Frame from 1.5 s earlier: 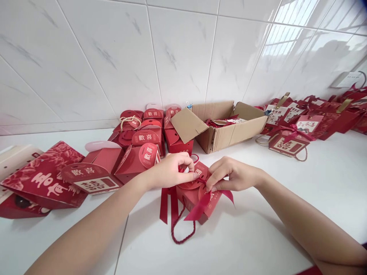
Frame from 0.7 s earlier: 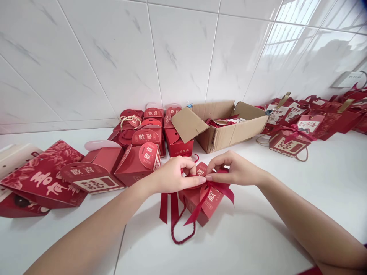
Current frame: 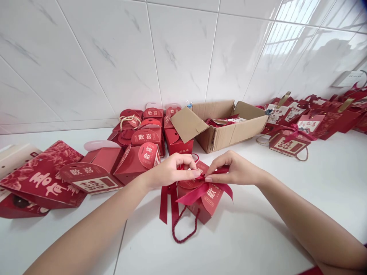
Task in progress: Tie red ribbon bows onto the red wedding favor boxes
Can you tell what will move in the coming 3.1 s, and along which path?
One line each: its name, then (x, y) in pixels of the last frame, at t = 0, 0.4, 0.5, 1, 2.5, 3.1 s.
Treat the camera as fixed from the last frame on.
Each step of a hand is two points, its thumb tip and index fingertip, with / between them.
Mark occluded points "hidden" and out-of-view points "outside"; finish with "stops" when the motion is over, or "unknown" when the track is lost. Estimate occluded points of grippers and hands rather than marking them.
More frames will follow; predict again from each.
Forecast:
small red favor box with ribbon bow and cord handle: (201, 195) (202, 195) (202, 195) (202, 193) (202, 190) (218, 196)
left hand: (204, 175)/(192, 179) (203, 177)/(187, 181) (201, 176)/(186, 181) (196, 174)/(181, 180) (206, 176)/(184, 174) (194, 165)/(191, 172)
right hand: (207, 184)/(204, 182) (206, 187)/(205, 186) (206, 187)/(205, 186) (205, 185)/(205, 186) (235, 245)/(221, 231) (223, 225)/(236, 174)

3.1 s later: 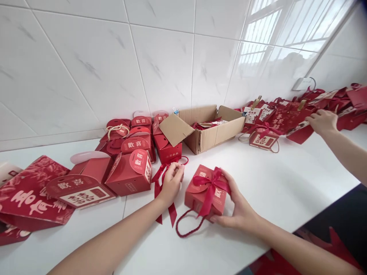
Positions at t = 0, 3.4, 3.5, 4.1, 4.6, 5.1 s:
open cardboard box of ribbons: (208, 129) hidden hidden hidden (235, 126) (223, 130)
dark red strap handle: hidden (198, 135) (198, 135) (198, 121) (198, 102) (148, 101)

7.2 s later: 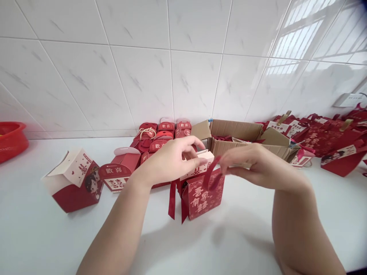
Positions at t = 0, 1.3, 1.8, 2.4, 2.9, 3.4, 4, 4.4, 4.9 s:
red floral favor box with gold characters: (205, 194) (205, 198) (205, 197) (201, 204) (212, 193) (216, 189) (219, 187) (225, 186) (228, 186)
dark red strap handle: (213, 173) (204, 185) (202, 191) (205, 180) (219, 203) (216, 187) (218, 185) (221, 191) (221, 188)
left hand: (211, 160)/(207, 154) (191, 181)/(194, 185) (186, 197)/(198, 185) (197, 151)/(206, 157) (222, 180)/(229, 190) (215, 175)/(231, 182) (224, 179)/(230, 176) (217, 180)/(229, 178) (218, 177)/(225, 171)
right hand: (226, 172)/(222, 180) (218, 175)/(214, 186) (217, 180)/(215, 182) (219, 200)/(218, 198) (228, 198)/(228, 201) (230, 190)/(231, 194) (230, 187)/(231, 191) (230, 183)/(231, 180) (230, 182)/(224, 176)

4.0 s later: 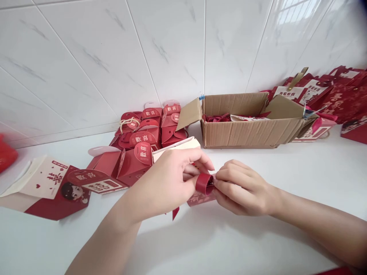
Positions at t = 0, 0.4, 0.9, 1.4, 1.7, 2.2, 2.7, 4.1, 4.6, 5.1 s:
red floral favor box with gold characters: (201, 191) (207, 193) (208, 195) (207, 195) (209, 193) (211, 194) (213, 193) (357, 163) stops
dark red strap handle: (204, 183) (207, 191) (208, 187) (208, 181) (209, 174) (207, 171) (208, 167) hidden hidden hidden
left hand: (206, 181)/(214, 176) (197, 182)/(212, 180) (200, 177)/(207, 170) (202, 173)/(207, 170) (202, 168)/(210, 167) (203, 169)/(214, 152) (200, 167)/(210, 157) unknown
right hand: (217, 187)/(217, 194) (216, 183)/(216, 182) (217, 182)/(207, 176) (219, 176)/(210, 174) (220, 173)/(213, 171) (219, 172)/(221, 179) (219, 170)/(227, 177) unknown

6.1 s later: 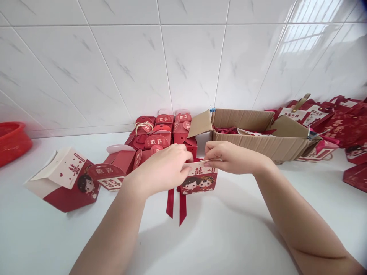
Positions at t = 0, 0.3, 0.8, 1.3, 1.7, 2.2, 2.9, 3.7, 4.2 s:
open cardboard box of ribbons: (252, 137) (252, 137) (250, 137) (250, 139) (247, 139) (248, 139) (237, 138) stops
cream and red favor box with cartoon couple: (198, 176) (200, 175) (206, 181) (206, 182) (206, 184) (206, 184) (201, 179) (204, 179) (205, 179)
dark red strap handle: hidden hidden hidden hidden hidden hidden (231, 117) (207, 170) (204, 169)
right hand: (205, 164)/(211, 171) (209, 157)/(204, 148) (242, 141)/(250, 148) (241, 150)/(237, 146) (242, 145)/(237, 146) (240, 155)/(240, 152) (241, 118)/(240, 120) (215, 161)/(216, 166) (217, 159)/(216, 161)

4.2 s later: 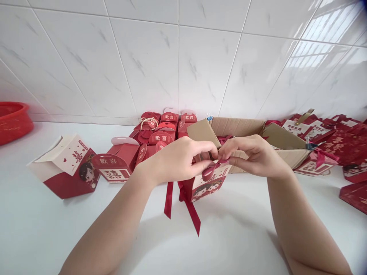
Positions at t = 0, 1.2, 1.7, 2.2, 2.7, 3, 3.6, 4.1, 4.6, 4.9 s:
dark red strap handle: (211, 170) (229, 194) (220, 193) (226, 183) hidden hidden hidden hidden hidden hidden
left hand: (211, 163)/(217, 166) (210, 179)/(210, 157) (200, 171)/(199, 169) (199, 165)/(207, 153) (199, 166)/(200, 170) (207, 167)/(200, 173) (211, 168)/(201, 174) (202, 170)/(199, 174) (206, 173)/(201, 176) (207, 173)/(201, 177)
right hand: (225, 161)/(224, 163) (241, 182)/(238, 192) (229, 182)/(224, 189) (228, 178)/(222, 186) (225, 168)/(222, 175) (218, 166)/(214, 171) (220, 167)/(215, 170) (219, 166)/(220, 168) (222, 167)/(223, 171) (225, 169)/(225, 172)

